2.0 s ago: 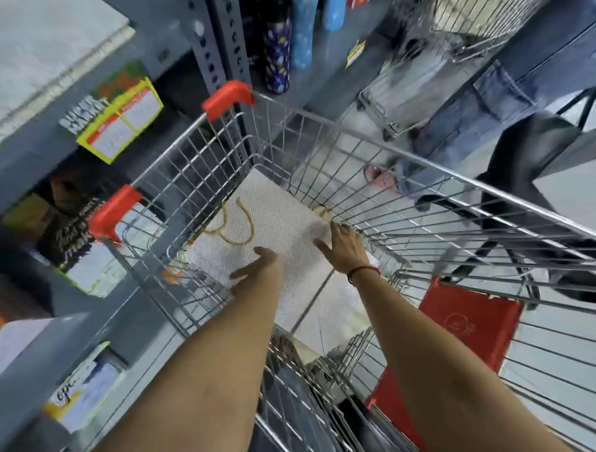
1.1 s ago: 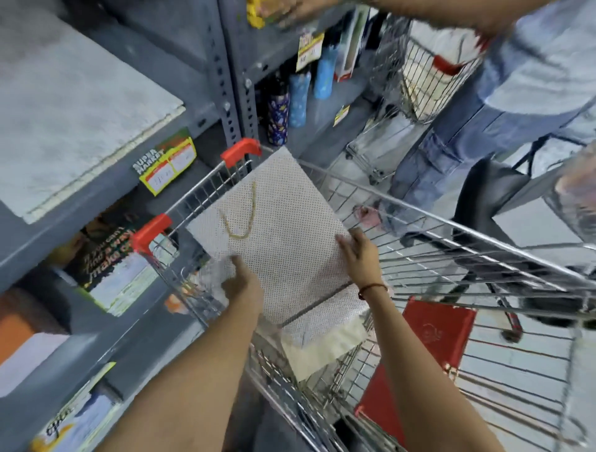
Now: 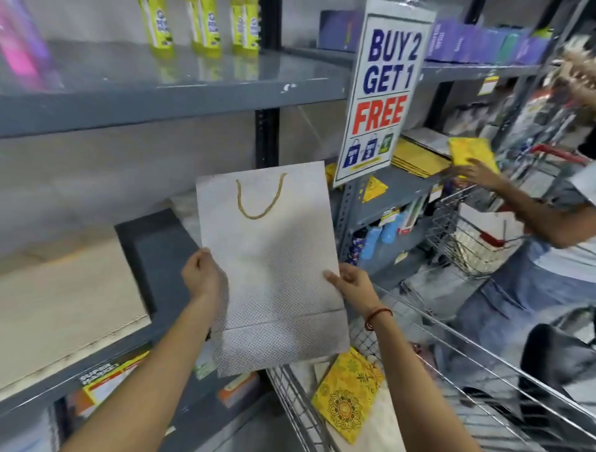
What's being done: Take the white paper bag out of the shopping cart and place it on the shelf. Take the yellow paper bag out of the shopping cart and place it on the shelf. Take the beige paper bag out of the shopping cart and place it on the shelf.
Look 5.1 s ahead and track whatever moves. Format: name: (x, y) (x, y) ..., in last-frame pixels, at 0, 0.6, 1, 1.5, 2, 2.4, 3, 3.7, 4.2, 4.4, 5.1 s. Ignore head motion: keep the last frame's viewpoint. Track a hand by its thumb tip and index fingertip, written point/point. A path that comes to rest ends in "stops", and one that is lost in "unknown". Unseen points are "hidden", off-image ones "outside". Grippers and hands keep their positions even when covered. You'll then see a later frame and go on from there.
white dotted paper bag: (272, 266) (243, 223) (239, 224) stops
yellow mandala paper bag: (347, 393) (347, 393) (347, 393) (347, 393) (349, 386) (346, 344) (252, 251) outside outside outside hidden
left hand: (206, 253)/(217, 247) (223, 238)/(220, 249) (228, 255)/(208, 250) (335, 317)/(328, 302) (335, 383)/(323, 375) (324, 339)/(320, 339) (217, 269)/(212, 263) outside outside outside (271, 310)/(273, 301)
right hand: (326, 272)/(324, 272) (295, 225)/(302, 220) (289, 229)/(301, 229) (349, 315)/(353, 312) (351, 409)/(361, 419) (361, 369)/(364, 368) (276, 283)/(279, 277) outside outside outside (308, 299)/(304, 297)

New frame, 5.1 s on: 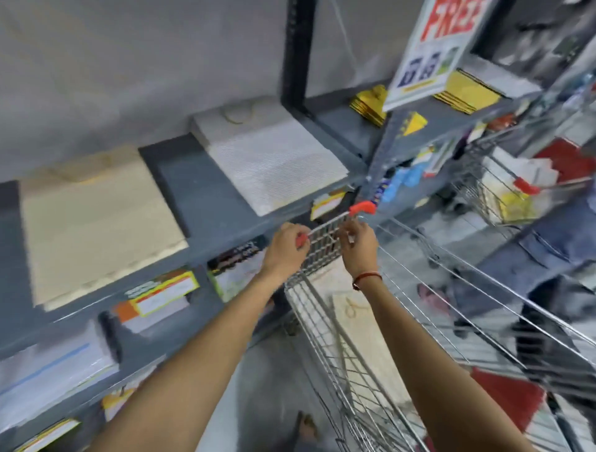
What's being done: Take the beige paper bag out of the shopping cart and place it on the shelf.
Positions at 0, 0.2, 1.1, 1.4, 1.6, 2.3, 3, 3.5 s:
beige paper bag with leaf motifs: (368, 349) (368, 349) (384, 327) (401, 296) (423, 253) (300, 175) (76, 206) (73, 211)
left hand: (306, 241)/(308, 233) (349, 264)/(347, 255) (362, 316)/(350, 326) (376, 280)/(370, 288) (377, 242)/(368, 240) (244, 186)/(231, 175) (17, 238)/(25, 234) (79, 213)/(60, 197)
right hand: (344, 233)/(339, 231) (392, 268)/(388, 265) (406, 346)/(412, 345) (424, 319)/(427, 318) (447, 275)/(449, 286) (354, 187)/(351, 189) (154, 192)/(161, 190) (173, 191)/(188, 179)

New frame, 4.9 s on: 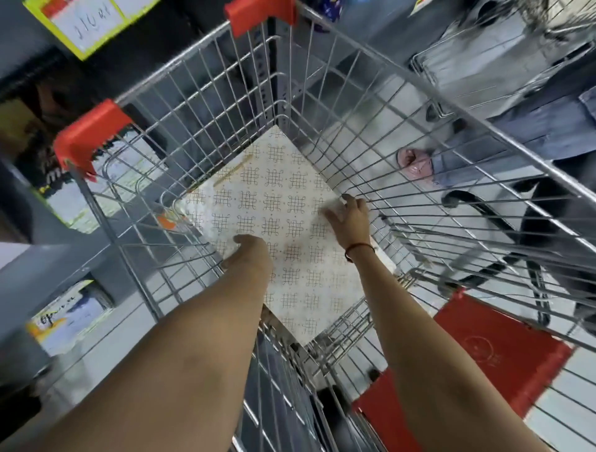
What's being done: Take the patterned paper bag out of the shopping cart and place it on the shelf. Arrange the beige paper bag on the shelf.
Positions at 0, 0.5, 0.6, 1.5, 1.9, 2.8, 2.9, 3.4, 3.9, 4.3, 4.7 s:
white paper bag with gold lattice pattern: (279, 233) (301, 200) (304, 178) outside outside outside outside outside outside outside outside
right hand: (324, 211)/(343, 198) (400, 191)/(402, 201) (428, 172)/(425, 187) unknown

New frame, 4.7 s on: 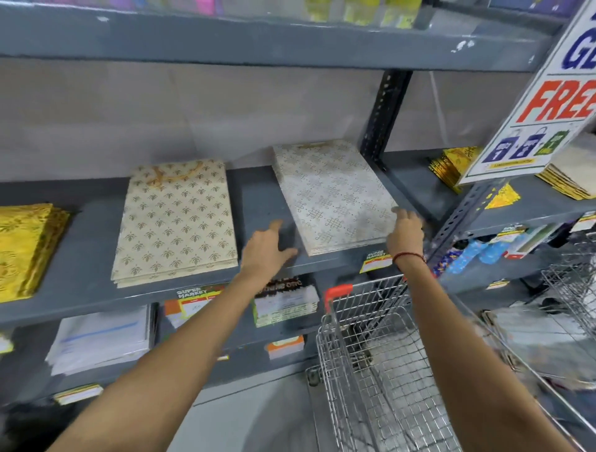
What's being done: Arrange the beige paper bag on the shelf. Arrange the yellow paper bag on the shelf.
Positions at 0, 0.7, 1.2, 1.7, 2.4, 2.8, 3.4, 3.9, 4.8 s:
yellow mandala paper bag: (19, 250) (19, 250) (19, 250) (19, 250) (19, 250) (19, 250) (19, 250) (35, 249) (46, 246)
white paper bag with gold lattice pattern: (337, 195) (353, 191) stops
left hand: (296, 249)/(281, 221) (109, 280)/(119, 277) (123, 293)/(116, 271) (117, 290)/(116, 279) (122, 287)/(113, 274) (125, 290)/(116, 272) (26, 272)/(18, 260) outside outside
right hand: (402, 235)/(397, 211) (222, 253)/(234, 235) (206, 281)/(223, 256) (211, 277)/(226, 257) (209, 271)/(231, 257) (214, 269)/(235, 251) (143, 255)/(171, 230) outside/(19, 258) outside/(29, 290)

